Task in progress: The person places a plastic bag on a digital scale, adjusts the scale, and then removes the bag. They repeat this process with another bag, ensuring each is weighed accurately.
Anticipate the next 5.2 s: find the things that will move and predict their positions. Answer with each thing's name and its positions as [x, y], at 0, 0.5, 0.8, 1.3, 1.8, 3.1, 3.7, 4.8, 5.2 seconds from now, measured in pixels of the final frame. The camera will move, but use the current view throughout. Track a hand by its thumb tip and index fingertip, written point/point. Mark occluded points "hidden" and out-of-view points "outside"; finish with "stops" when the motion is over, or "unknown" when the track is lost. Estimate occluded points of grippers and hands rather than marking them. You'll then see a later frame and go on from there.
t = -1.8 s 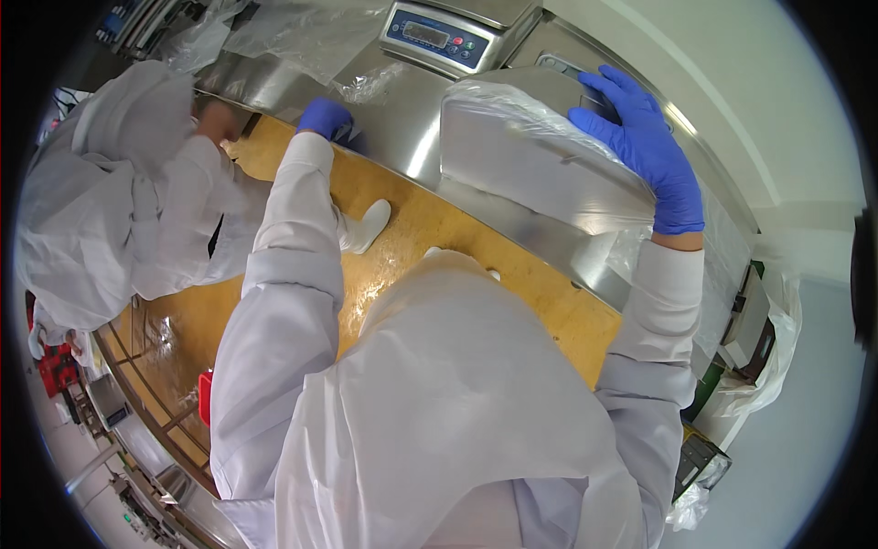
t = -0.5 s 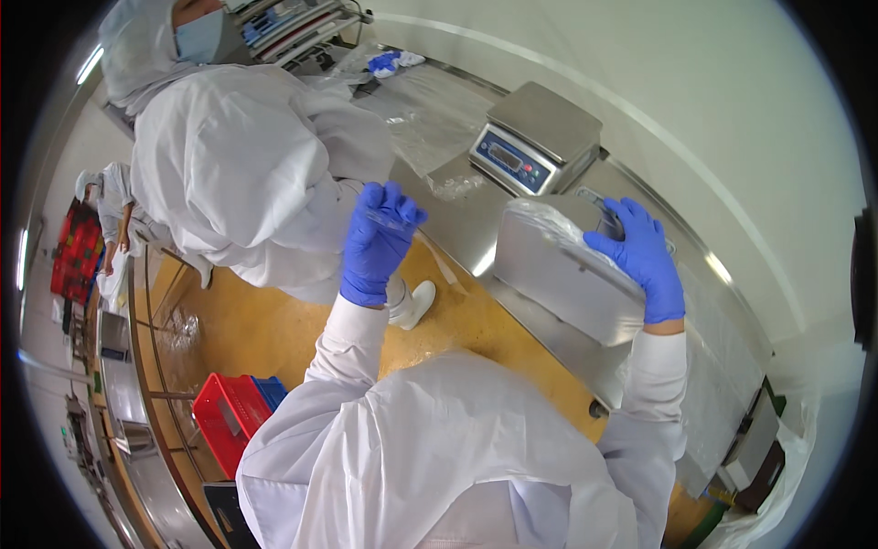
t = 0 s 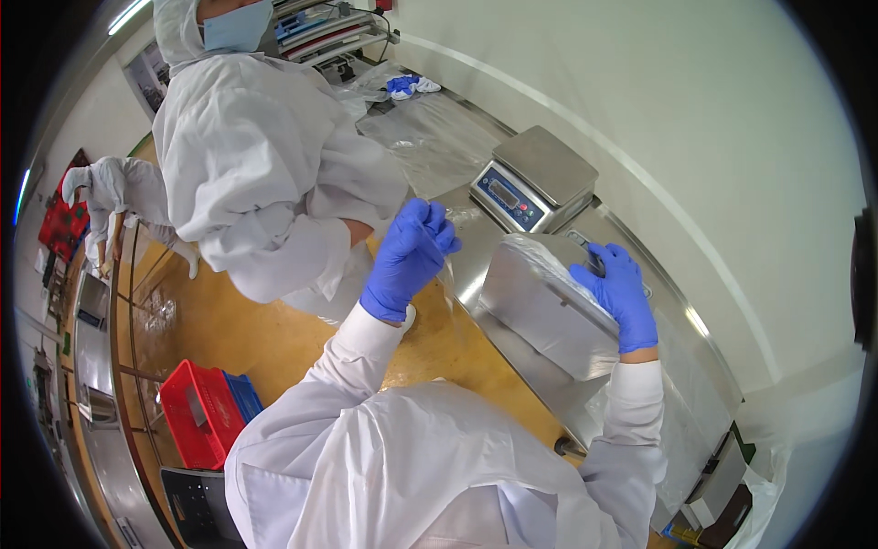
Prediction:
stainless digital scale: [551, 298] [548, 300] [549, 299] [550, 299] [552, 300] [555, 301] [570, 300] stops
strip of clear tape: [450, 281] [471, 300] [473, 300] [463, 303] [456, 312] [444, 309] [451, 312] [565, 280] [573, 280]
left hand: [412, 228]/[417, 220] [462, 238]/[469, 236] [461, 241]/[470, 240] [445, 243]/[447, 243] [425, 252]/[431, 257] [420, 241]/[422, 254] [452, 248]/[455, 242] [466, 289]/[471, 284] [476, 221]/[479, 222]
right hand: [573, 272]/[593, 247] [571, 271]/[595, 247] [571, 269]/[596, 245] [570, 276]/[594, 249] [568, 272]/[592, 251] [567, 277]/[580, 244] [566, 223]/[577, 200] [661, 231]/[662, 222] [689, 333]/[692, 332]

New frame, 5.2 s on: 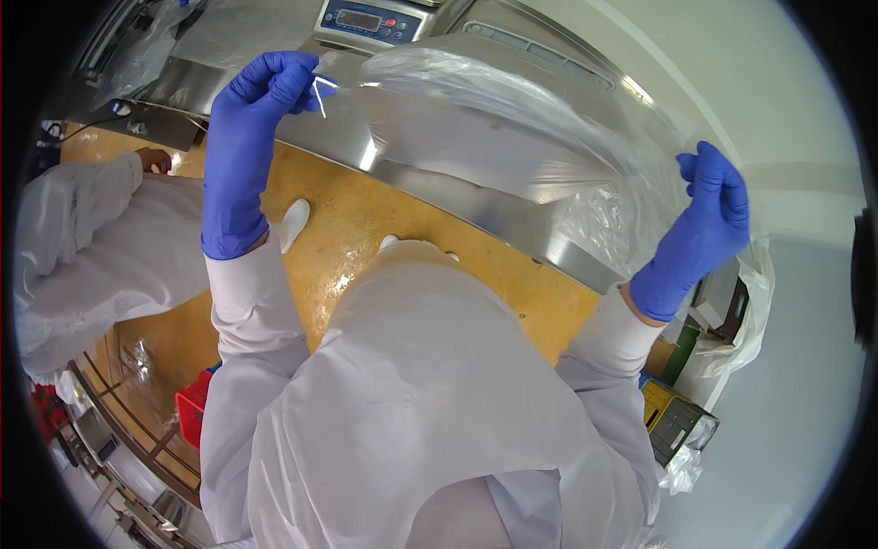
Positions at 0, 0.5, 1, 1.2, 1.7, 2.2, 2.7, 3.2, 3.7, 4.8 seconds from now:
stainless digital scale: [494, 110] [494, 110] [494, 110] [494, 110] [494, 110] [494, 110] [462, 108] [508, 107] [502, 104] [493, 198]
clear plastic bag: [483, 124] [483, 124] [483, 124] [483, 124] [483, 124] [483, 124] [440, 115] [501, 130] [496, 125] [480, 264]
strip of clear tape: [501, 89] [517, 97] [521, 90] [513, 86] [524, 95] hidden hidden hidden hidden hidden
left hand: [304, 68]/[315, 67] [347, 51]/[343, 49] [369, 33]/[366, 37] [380, 33]/[379, 40] [393, 49]/[383, 52] [397, 46]/[312, 32] [537, 134]/[570, 65] [457, 107]/[428, 7] [373, 73]/[380, 39] [355, 110]/[402, 113]
right hand: [701, 149]/[702, 146] [672, 176]/[672, 170] [660, 151]/[665, 146] [653, 139]/[654, 137] [642, 140]/[638, 152] [721, 188]/[743, 194] [559, 134]/[572, 89] [570, 146]/[596, 106] [639, 155]/[634, 128] [619, 268]/[613, 240]

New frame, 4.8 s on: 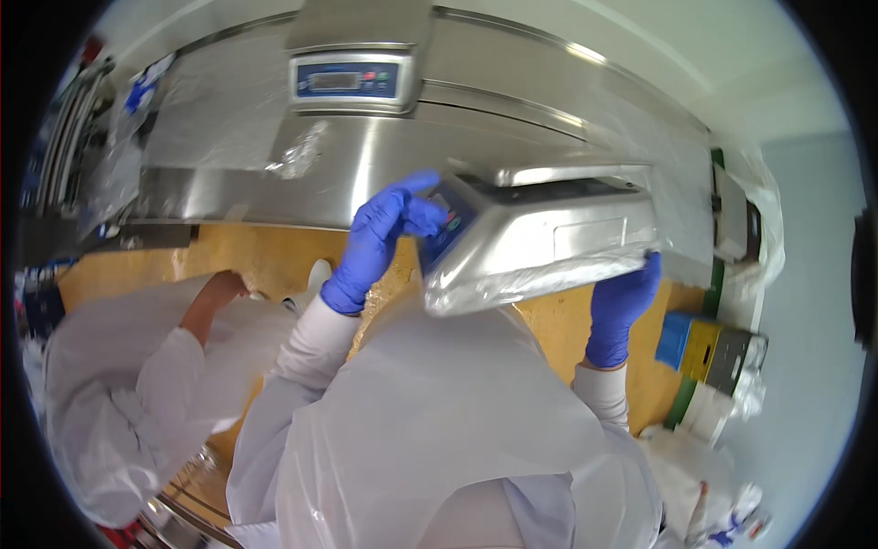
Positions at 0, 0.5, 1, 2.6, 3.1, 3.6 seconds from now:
stainless digital scale: [538, 231] [526, 236] [508, 127] [473, 123] stops
clear plastic bag: [535, 285] [516, 310] hidden hidden hidden hidden
left hand: [391, 189]/[432, 176] [483, 138]/[480, 156] [433, 98]/[420, 112] unknown
right hand: [655, 254]/[641, 227] [635, 251]/[631, 225] [611, 86]/[582, 77] [355, 58]/[326, 44] [232, 344]/[209, 349] [261, 304]/[242, 316]

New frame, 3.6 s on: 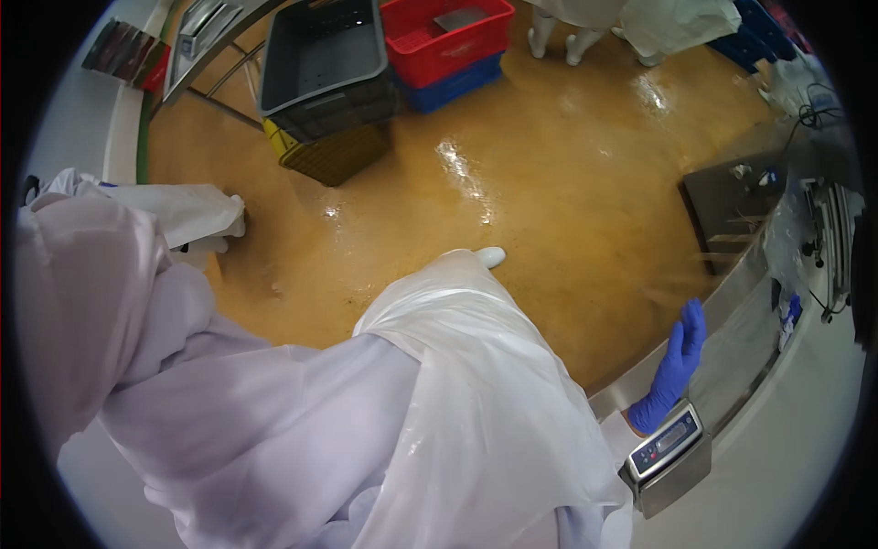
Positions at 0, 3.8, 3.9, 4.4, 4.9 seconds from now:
stainless digital scale: [668, 460] outside [404, 548] [405, 535] [413, 531]
left hand: outside outside outside outside/[466, 543] outside/[467, 546]
right hand: [678, 324]/[689, 303] outside outside outside outside

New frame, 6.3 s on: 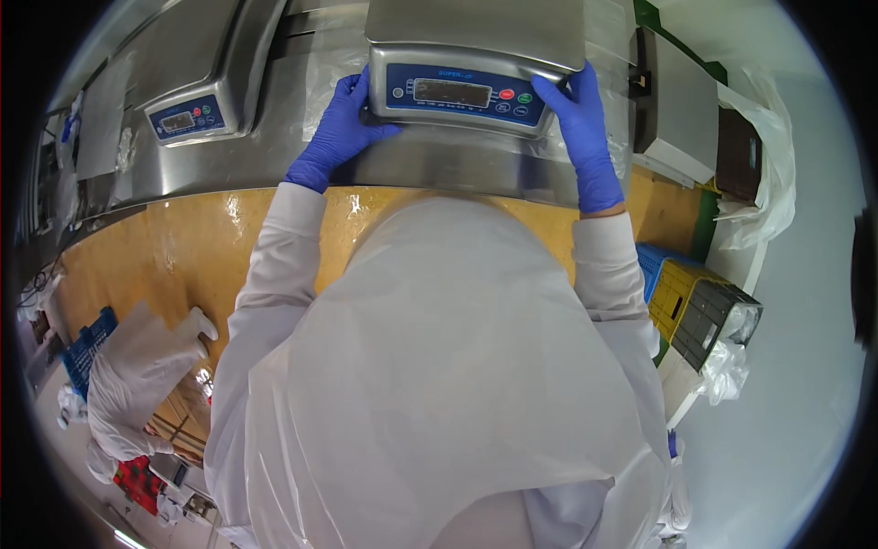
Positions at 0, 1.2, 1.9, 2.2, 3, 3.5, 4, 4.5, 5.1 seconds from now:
stainless digital scale: [473, 66] [480, 72] [480, 72] [480, 72] [480, 72] [480, 72] [480, 72] [476, 77] [480, 90]
left hand: [397, 125]/[373, 66] [380, 141]/[377, 125] [386, 120]/[368, 113] [349, 82]/[340, 73] [366, 91]/[352, 47] [375, 106]/[367, 66] [377, 109]/[362, 65] [370, 86]/[357, 58] [453, 393]/[553, 291]
right hand: [541, 75]/[564, 56] [538, 162]/[540, 149] [550, 139]/[554, 136] [579, 121]/[585, 113] [565, 118]/[571, 99] [567, 121]/[568, 112] [593, 128]/[574, 120] [595, 93]/[578, 77] [474, 344]/[417, 305]

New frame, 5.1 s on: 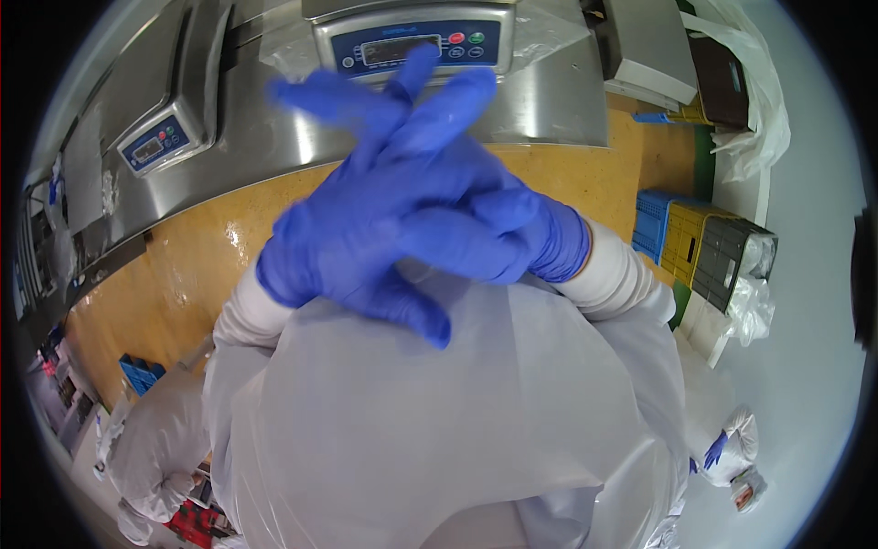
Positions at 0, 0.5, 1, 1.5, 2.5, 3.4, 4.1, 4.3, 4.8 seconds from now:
clear plastic bag: [535, 38] [535, 38] [535, 38] [535, 38] [535, 38] [535, 38] [535, 38] [535, 38] [348, 92]
strip of clear tape: hidden hidden hidden [419, 152] [436, 145] [406, 100] [426, 88] stops
left hand: [405, 336]/[497, 176] [440, 206]/[453, 90] [362, 67]/[376, 62] [410, 102]/[407, 112] [429, 136]/[427, 120] [302, 118]/[288, 108] [327, 102]/[313, 100] [328, 99]/[314, 96] [331, 87]/[297, 78]
right hand: [426, 273]/[339, 229] [408, 279]/[358, 151] [458, 178]/[458, 143] [432, 174]/[436, 148] [425, 181]/[418, 172] [533, 91]/[534, 78] [535, 81]/[537, 72] [534, 75]/[535, 67] [524, 65]/[524, 56]

